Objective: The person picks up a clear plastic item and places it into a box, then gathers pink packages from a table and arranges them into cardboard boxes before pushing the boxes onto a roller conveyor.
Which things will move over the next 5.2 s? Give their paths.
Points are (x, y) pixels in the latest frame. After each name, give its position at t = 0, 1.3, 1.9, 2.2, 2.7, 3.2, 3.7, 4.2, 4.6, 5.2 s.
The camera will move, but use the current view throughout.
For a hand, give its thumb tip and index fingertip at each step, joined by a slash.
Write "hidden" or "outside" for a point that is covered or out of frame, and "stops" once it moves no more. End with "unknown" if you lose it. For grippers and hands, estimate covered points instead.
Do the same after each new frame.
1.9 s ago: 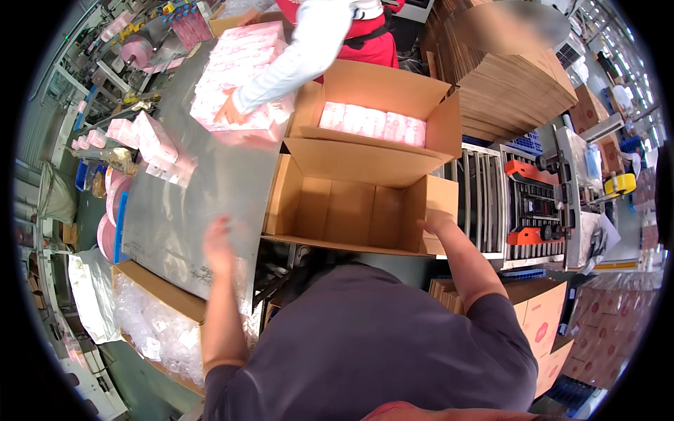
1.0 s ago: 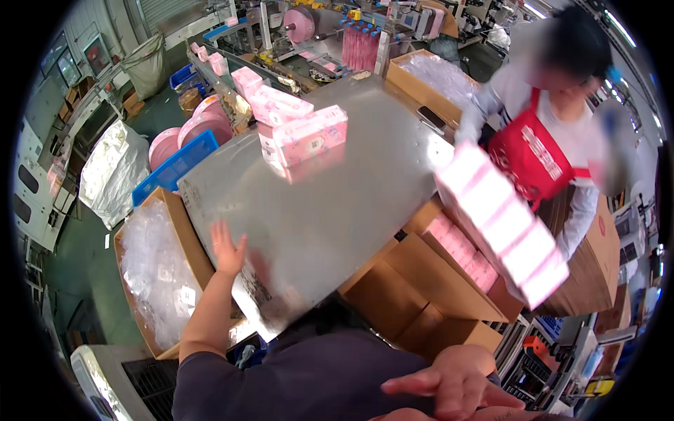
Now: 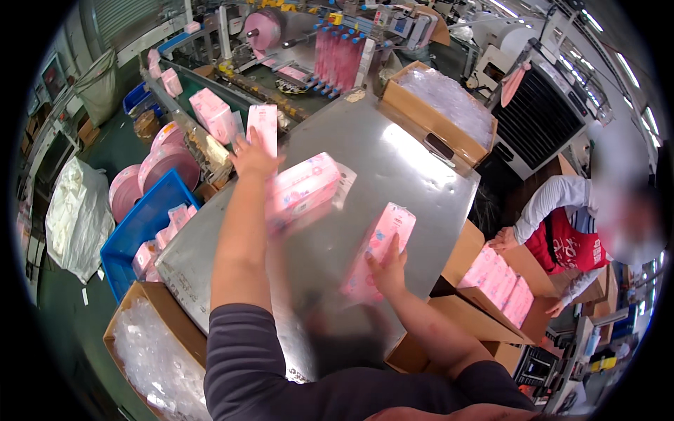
pink tissue package: (379, 253) (415, 285) (415, 288) (417, 288) (515, 321) (482, 367) (467, 366) (469, 359) hidden hidden
pink tissue package: (303, 188) (381, 288) (382, 290) (384, 292) (477, 325) (465, 361) (451, 360) (452, 353) hidden hidden
pink tissue package: (262, 132) (344, 291) (340, 290) (337, 294) (411, 317) (441, 353) (431, 354) (433, 345) hidden hidden
pink tissue package: (213, 114) (306, 271) (300, 279) (299, 284) (369, 306) (422, 344) (410, 345) (416, 338) hidden hidden
pink tissue package: (171, 81) (171, 81) (275, 216) (280, 269) (377, 299) (414, 336) (398, 335) (400, 333) hidden hidden
pink tissue package: hidden (330, 205) (330, 205) (330, 205) (330, 205) (330, 205) (330, 205) (330, 205) (367, 240) (407, 231)
pink tissue package: hidden hidden (278, 162) (278, 162) (278, 162) (278, 162) (278, 162) (278, 162) (278, 162) (370, 250)
left hand: (282, 158)/(250, 128) (330, 321)/(327, 283) (276, 245)/(277, 238) (241, 258)/(240, 243) (304, 274)/(308, 262) (431, 327)/(426, 315) (392, 375)/(407, 352) (400, 261)/(394, 242) (380, 269)/(380, 242) (341, 211)/(322, 175)
right hand: (369, 256)/(400, 234) (395, 308)/(409, 279) (422, 285)/(431, 266) (425, 279)/(409, 276) (524, 297)/(500, 292) (485, 354)/(476, 357) (433, 388)/(431, 368) (431, 362)/(436, 343) (412, 294)/(424, 265) (375, 254)/(395, 223)

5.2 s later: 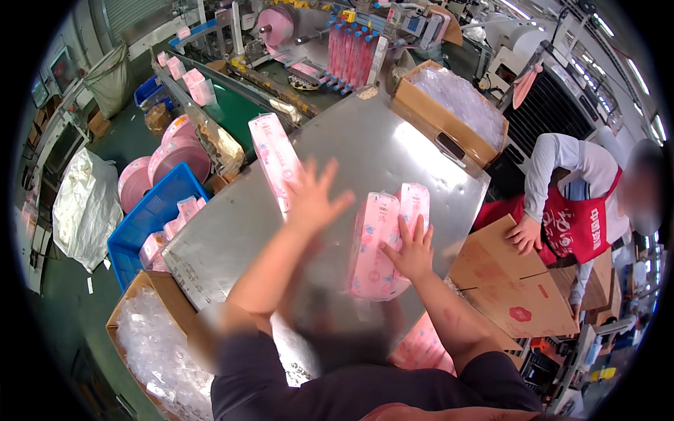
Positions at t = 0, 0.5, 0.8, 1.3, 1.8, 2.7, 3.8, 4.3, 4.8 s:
pink tissue package: (414, 226) (414, 246) (420, 257) (421, 264) (425, 282) (427, 282) (531, 393) (501, 381) (488, 379)
pink tissue package: (376, 245) (381, 252) (383, 265) (391, 269) (397, 297) (401, 291) (519, 385) (500, 376) (488, 372)
pink tissue package: (276, 158) (345, 248) (347, 270) (347, 270) (354, 291) (356, 292) (472, 377) (475, 368) (466, 363)
pink tissue package: (198, 86) (198, 86) (198, 86) (296, 202) (324, 301) (332, 289) (461, 367) (475, 361) (464, 356)
pink tissue package: (176, 67) (176, 67) (176, 67) (176, 67) (176, 67) (302, 281) (445, 357) (461, 350) (443, 343)
left hand: (348, 205)/(330, 169) (367, 308)/(364, 276) (355, 223)/(339, 184) (315, 244)/(308, 224) (333, 306)/(308, 270) (283, 319)/(280, 308) (416, 310)/(419, 319) (445, 362)/(446, 328) (429, 369)/(440, 331)
right hand: (381, 249)/(402, 218) (386, 277)/(403, 246) (387, 290)/(394, 259) (387, 285)/(393, 255) (392, 309)/(397, 278) (396, 314)/(402, 282) (529, 353)/(518, 353) (500, 373)/(500, 370) (476, 381)/(496, 371)

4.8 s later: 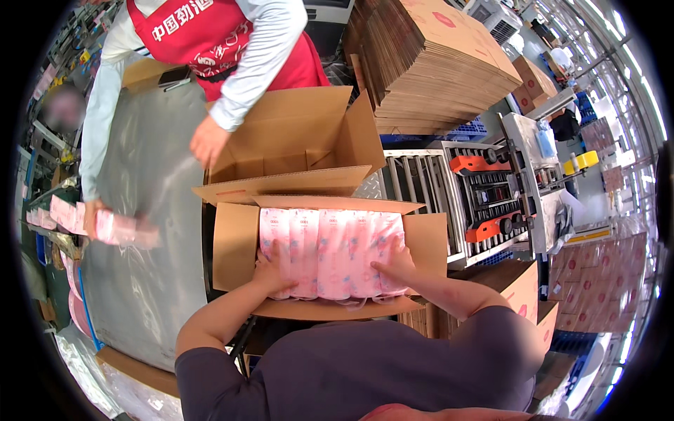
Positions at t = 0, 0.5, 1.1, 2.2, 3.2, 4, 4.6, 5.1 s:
brown cardboard box: (332, 258) (333, 258) (341, 257) (420, 229) (516, 208) (516, 208) (516, 208) hidden
brown cardboard box: (520, 295) (520, 295) (520, 295) (520, 295) (520, 295) (555, 362) (373, 335) (394, 302)
left hand: (296, 283)/(274, 238) (238, 246)/(211, 224) (304, 302)/(302, 262) (331, 249)/(310, 241) (357, 248)/(350, 252) (317, 298)/(302, 257) (274, 316)/(267, 302) (295, 332)/(282, 330)
right hand: (373, 265)/(399, 235) (363, 289)/(354, 267) (368, 244)/(383, 218) (401, 239)/(405, 220) (471, 300)/(491, 297) (505, 350)/(512, 343) (421, 288)/(425, 262) (456, 234)/(456, 205)

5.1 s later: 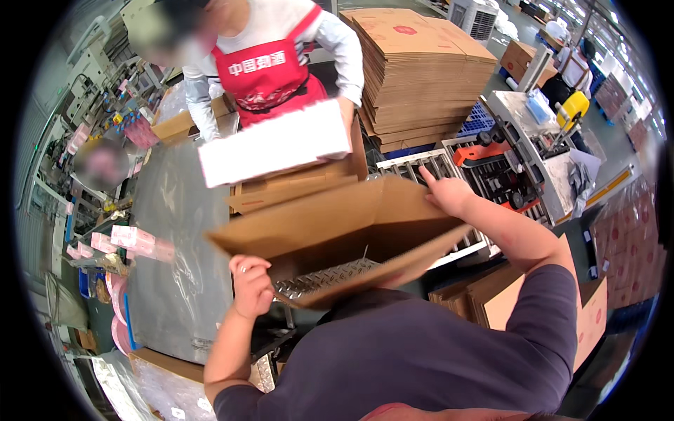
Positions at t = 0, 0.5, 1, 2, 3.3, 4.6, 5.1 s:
brown cardboard box: (337, 240) (359, 245) (350, 251) (342, 253) (278, 255) (278, 260) (308, 241)
clear plastic hooks: hidden hidden hidden hidden hidden (202, 410) (179, 354)
left hand: (282, 292)/(273, 291) (338, 315)/(343, 292) (319, 257)/(298, 235) (280, 262)/(272, 249) (229, 290)/(234, 288) (200, 404)/(202, 405) (175, 356)/(173, 355)
right hand: (428, 203)/(422, 177) (390, 247)/(386, 244) (387, 229)/(380, 207) (281, 288)/(281, 272) (355, 254)/(360, 249) (335, 259)/(333, 268) (368, 249)/(370, 246)

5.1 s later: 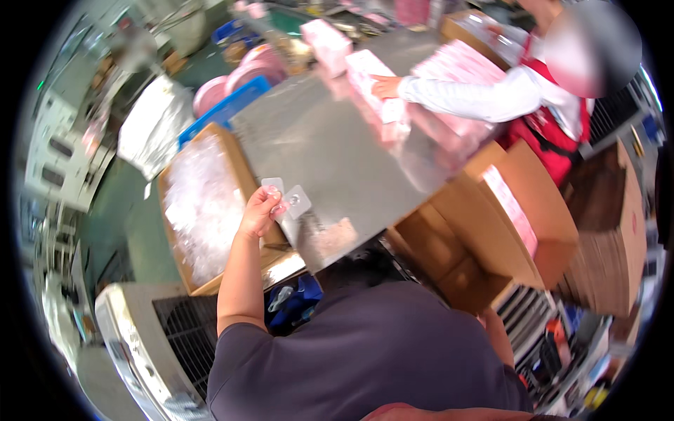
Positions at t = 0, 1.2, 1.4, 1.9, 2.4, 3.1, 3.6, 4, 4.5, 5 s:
brown cardboard box: (458, 247) (458, 254) (466, 250) (464, 217) stops
pink tissue package: hidden (348, 64) (348, 64) (343, 58) (416, 120) (427, 126) (425, 129) (427, 143) stops
pink tissue package: hidden (307, 13) (307, 13) (307, 13) (307, 13) (358, 63) (370, 76) (373, 91) (372, 89) (386, 101)
pink tissue package: hidden hidden outside outside outside outside (337, 56) (364, 120) (372, 138) (370, 138)
pink tissue package: hidden hidden hidden outside outside outside outside outside (324, 37) (339, 119)
left hand: (280, 193)/(278, 190) (421, 245)/(415, 241) (425, 250)/(424, 242) (364, 76)/(361, 64) (418, 108)/(419, 93) (412, 143)/(413, 119) (366, 79)/(358, 72) (384, 168)/(385, 151) (370, 55)/(363, 51) (344, 167)/(344, 156)
right hand: (475, 305)/(475, 303) (469, 308)/(470, 306) (475, 311)/(479, 318) (421, 236)/(422, 226) (412, 151)/(428, 125) (413, 155)/(431, 134) (409, 146)/(428, 129) (411, 165)/(428, 146) (404, 168)/(412, 145) (401, 168)/(409, 145)

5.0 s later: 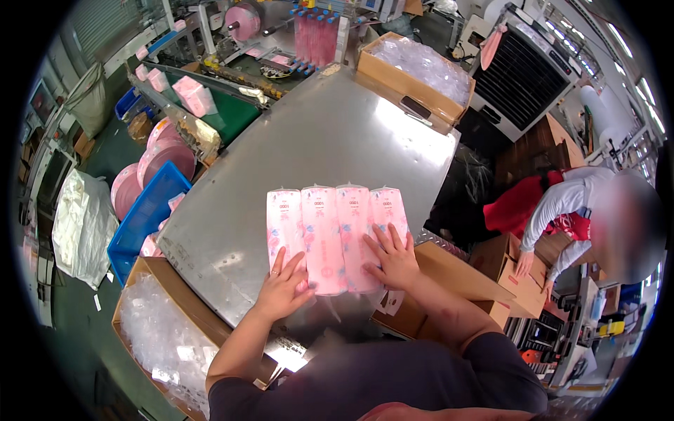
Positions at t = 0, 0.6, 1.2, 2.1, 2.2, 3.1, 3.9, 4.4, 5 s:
pink tissue package: (389, 232) (391, 229) (394, 237) (557, 339) (537, 346) (454, 326) hidden hidden hidden
pink tissue package: (356, 238) (343, 228) (355, 224) (559, 327) (535, 332) (447, 315) hidden hidden hidden
pink tissue package: (322, 240) (327, 241) (326, 244) (484, 334) (473, 332) (419, 307) hidden hidden hidden
pink tissue package: (285, 238) (290, 241) (288, 242) (438, 319) (436, 317) (399, 298) hidden hidden hidden
pink tissue package: (193, 96) (193, 96) (253, 225) (434, 308) (450, 305) (402, 287) hidden hidden hidden
pink tissue package: (158, 79) (158, 79) (158, 79) (158, 79) (158, 79) (158, 79) (387, 236) (367, 193) (375, 180)
pink tissue package: hidden (159, 73) (159, 73) (159, 73) (159, 73) (159, 73) (159, 73) (319, 161) (334, 167)
pink tissue package: hidden hidden hidden hidden hidden (230, 108) (230, 108) (230, 108) (301, 163)
left hand: (310, 289)/(304, 274) (302, 144)/(283, 122) (262, 266)/(259, 247) (398, 262)/(404, 264) (417, 274)/(418, 278) (391, 335)/(395, 317) (352, 183)/(336, 155) (354, 188)/(350, 162) (342, 188)/(328, 162)
right hand: (368, 266)/(368, 237) (371, 265)/(371, 238) (400, 240)/(402, 225) (553, 298)/(530, 291) (521, 319)/(509, 308) (411, 348)/(408, 334) (372, 258)/(386, 222) (373, 218)/(383, 188) (368, 200)/(376, 176)

